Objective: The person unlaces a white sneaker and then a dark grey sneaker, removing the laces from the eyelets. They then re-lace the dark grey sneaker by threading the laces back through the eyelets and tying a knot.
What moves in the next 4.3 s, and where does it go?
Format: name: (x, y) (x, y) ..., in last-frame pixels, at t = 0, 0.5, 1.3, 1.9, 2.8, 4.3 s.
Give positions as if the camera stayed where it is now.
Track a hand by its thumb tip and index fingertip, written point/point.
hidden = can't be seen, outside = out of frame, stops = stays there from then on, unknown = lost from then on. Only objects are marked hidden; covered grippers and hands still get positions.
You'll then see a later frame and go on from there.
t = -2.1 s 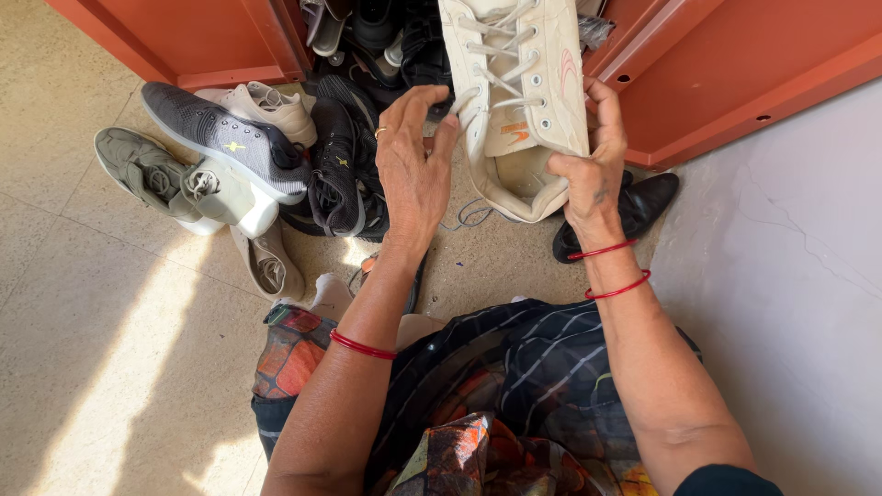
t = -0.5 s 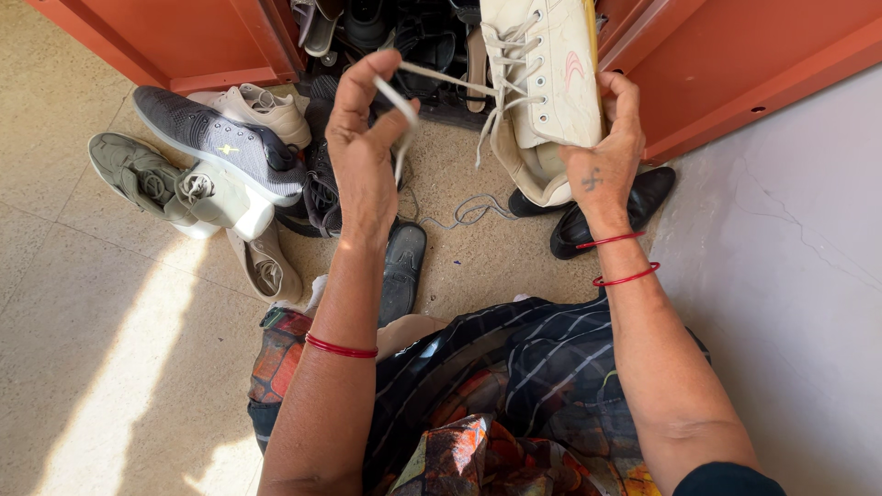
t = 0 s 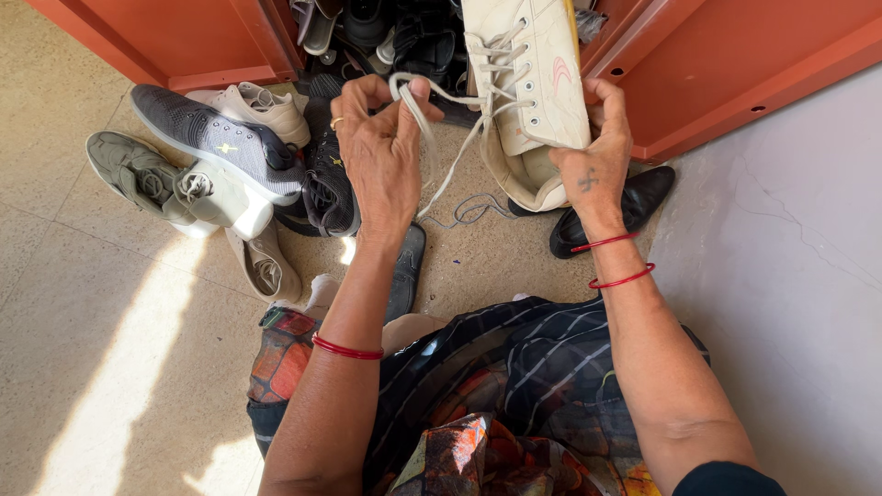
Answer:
white sneaker: (528, 88) (522, 90) (516, 92) (509, 92) (478, 90) (460, 101)
white shoelace: (482, 99) (484, 96) (477, 95) (471, 98) (438, 99) (427, 102)
left hand: (427, 94)/(429, 108) (431, 124)/(440, 125) (448, 117)/(456, 81) (440, 126)/(453, 90) (448, 124)/(440, 120) (451, 134)/(458, 126)
right hand: (555, 149)/(581, 86) (554, 153)/(575, 92) (551, 157)/(566, 94) (546, 161)/(557, 96) (500, 159)/(529, 98) (484, 165)/(516, 101)

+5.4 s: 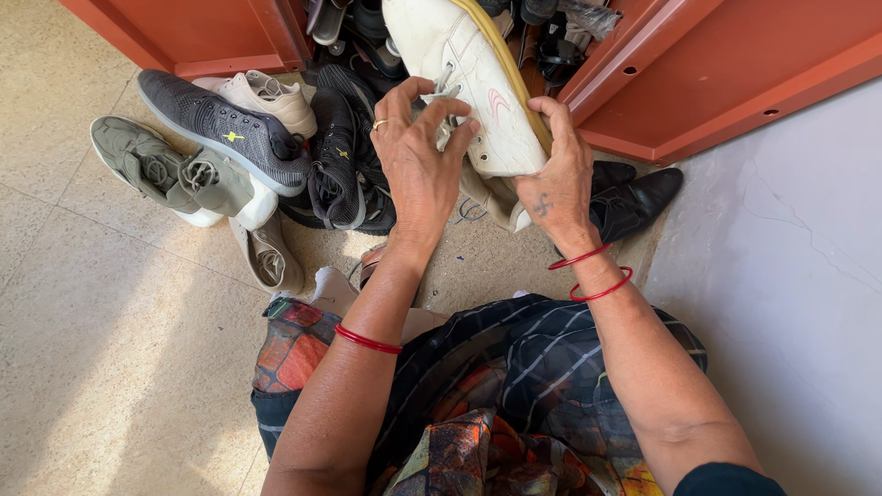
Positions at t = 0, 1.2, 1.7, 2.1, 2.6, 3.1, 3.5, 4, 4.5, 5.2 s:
white sneaker: (475, 94) (479, 99) (542, 84) (514, 81) (483, 77) (474, 95) (485, 128) (482, 162) (473, 194) (475, 195)
white shoelace: (444, 102) (450, 98) (531, 77) (505, 66) (472, 64) (465, 75) (497, 109) (490, 141) (520, 172) (516, 187)
left hand: (472, 128)/(459, 113) (475, 131)/(467, 136) (521, 162)/(503, 189) (478, 122)/(471, 115) (457, 126)/(444, 98) (423, 111)/(424, 104) (447, 120)/(446, 113) (463, 142)/(457, 138) (472, 164)/(461, 161) (474, 167)/(463, 161)
right hand: (502, 158)/(532, 103) (524, 163)/(537, 108) (566, 146)/(590, 90) (540, 155)/(559, 95) (508, 159)/(526, 104) (480, 170)/(508, 125) (510, 141)/(518, 132) (472, 187)/(486, 191) (640, 89)/(631, 73) (615, 88)/(587, 89)

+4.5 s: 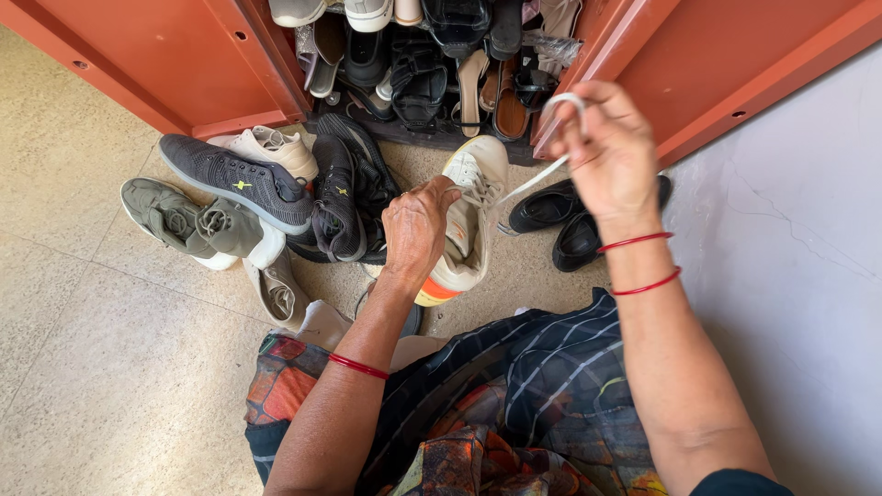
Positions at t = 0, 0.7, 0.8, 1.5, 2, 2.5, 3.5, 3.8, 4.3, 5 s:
white sneaker: (462, 218) (463, 219) (464, 219) (461, 201) (468, 195) (475, 196) (469, 193) (468, 193) (438, 145) (484, 130)
white shoelace: (496, 193) (501, 208) (500, 211) (488, 187) (485, 172) (476, 165) (472, 161) (471, 161) (444, 129) (482, 116)
left hand: (457, 190)/(448, 189) (460, 193)/(450, 189) (459, 192)/(451, 188) (444, 176)/(436, 172) (445, 172)/(441, 169) (446, 171)/(444, 170) (451, 175)/(449, 167) (453, 175)/(454, 163) (391, 144)/(391, 132) (442, 154)/(436, 141)
right hand: (593, 109)/(583, 96) (578, 110)/(556, 113) (560, 110)/(539, 108) (532, 137)/(526, 119) (506, 151)/(491, 156) (463, 187)/(469, 186) (453, 187)/(466, 195) (456, 182)/(468, 187) (472, 180)/(492, 190) (503, 194)/(528, 117)

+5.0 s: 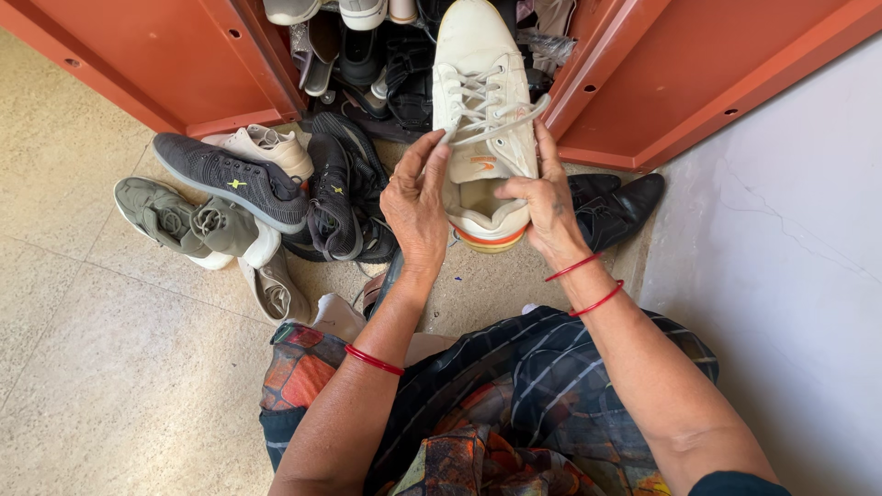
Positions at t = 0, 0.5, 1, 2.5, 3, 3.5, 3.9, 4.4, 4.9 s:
white sneaker: (484, 127) (488, 129) (509, 112) (551, 99) (526, 105) (511, 117) (492, 139) (483, 166) (510, 152)
white shoelace: (482, 113) (483, 115) (494, 98) (527, 85) (494, 113) (487, 114) (469, 133) (451, 160) (478, 146)
left hand: (442, 150)/(436, 138) (435, 149)/(437, 145) (371, 136)/(340, 115) (428, 149)/(428, 144) (466, 157)/(467, 157) (470, 171)/(489, 142) (445, 162)/(475, 123) (378, 110)/(403, 145) (373, 115)/(369, 104)
right hand: (502, 191)/(527, 115) (517, 200)/(533, 116) (540, 187)/(559, 101) (581, 173)/(603, 73) (562, 181)/(577, 82) (538, 185)/(554, 103) (519, 193)/(533, 119) (506, 205)/(518, 145) (529, 188)/(552, 129)

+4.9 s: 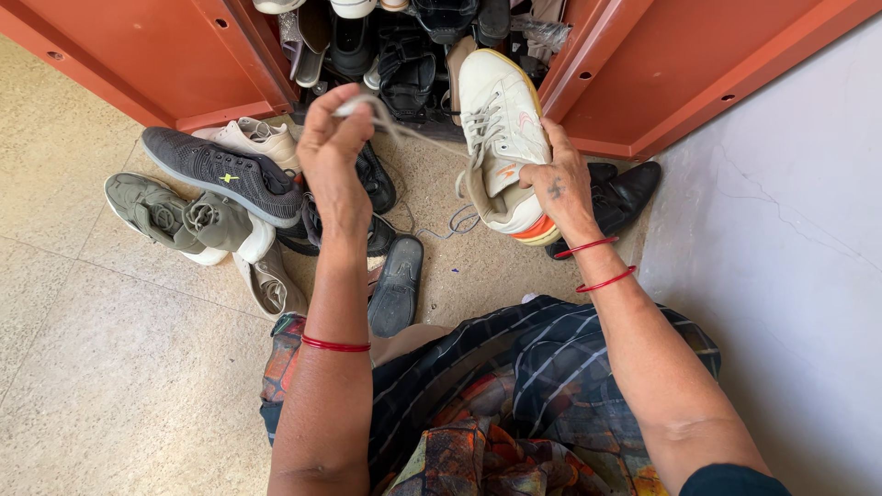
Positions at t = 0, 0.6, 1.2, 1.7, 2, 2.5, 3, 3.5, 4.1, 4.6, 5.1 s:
white sneaker: (504, 143) (495, 149) (490, 149) (488, 152) (488, 154) (484, 152) (480, 154) (467, 150) (449, 154) stops
white shoelace: (471, 138) (464, 147) (458, 147) (454, 150) (456, 152) (458, 144) (456, 140) (455, 124) (432, 131) (428, 134) (437, 139)
left hand: (362, 108)/(359, 96) (423, 131)/(423, 108) (405, 131)/(425, 120) (413, 145)/(436, 145) (419, 143)/(434, 122) (432, 143)/(441, 116) (443, 139)/(446, 133) (452, 148)/(453, 129) (467, 158)/(459, 154) (465, 155)/(455, 154) (466, 173)/(466, 160)
right hand: (525, 179)/(546, 119) (516, 186)/(531, 126) (512, 187)/(527, 127) (513, 187)/(521, 131) (513, 186)/(522, 128) (511, 186)/(517, 130) (486, 169)/(514, 133) (487, 151)/(489, 135) (486, 155)/(473, 144) (486, 158)/(476, 141) (478, 165)/(479, 144)

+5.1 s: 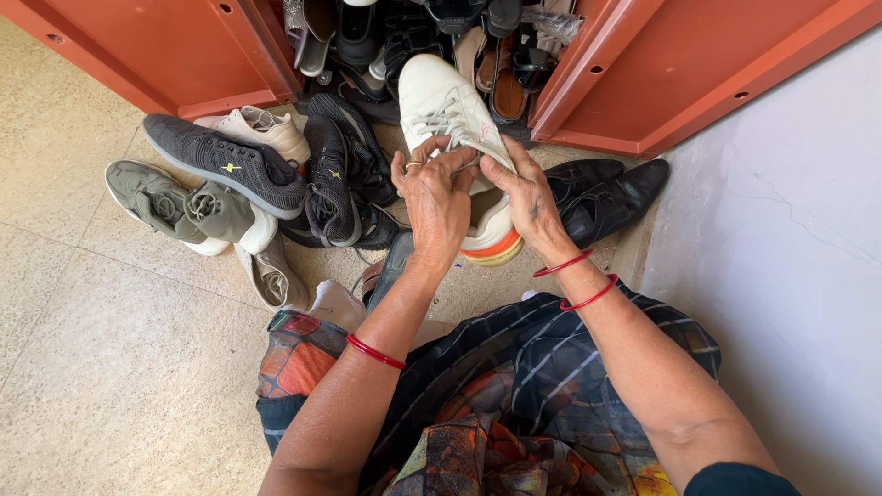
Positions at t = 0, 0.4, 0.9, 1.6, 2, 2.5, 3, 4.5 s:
white sneaker: (459, 152) (458, 152) (471, 150) (463, 177) (466, 170) (469, 166) (480, 154) (463, 157)
white shoelace: (445, 130) (447, 130) (448, 134) (433, 179) (436, 177) (441, 162) (458, 141) (442, 135)
left hand: (474, 165)/(474, 152) (465, 153)/(449, 144) (470, 163)/(466, 153) (355, 101)/(370, 107) (407, 121)/(402, 106) (389, 129)/(395, 102) (444, 169)/(427, 169) (453, 138)/(445, 138)
right hand: (486, 158)/(487, 136) (479, 161)/(484, 135) (479, 189)/(509, 134) (488, 205)/(486, 151) (495, 200)/(493, 147) (504, 196)/(504, 140) (518, 184)/(514, 135) (504, 193)/(496, 141)

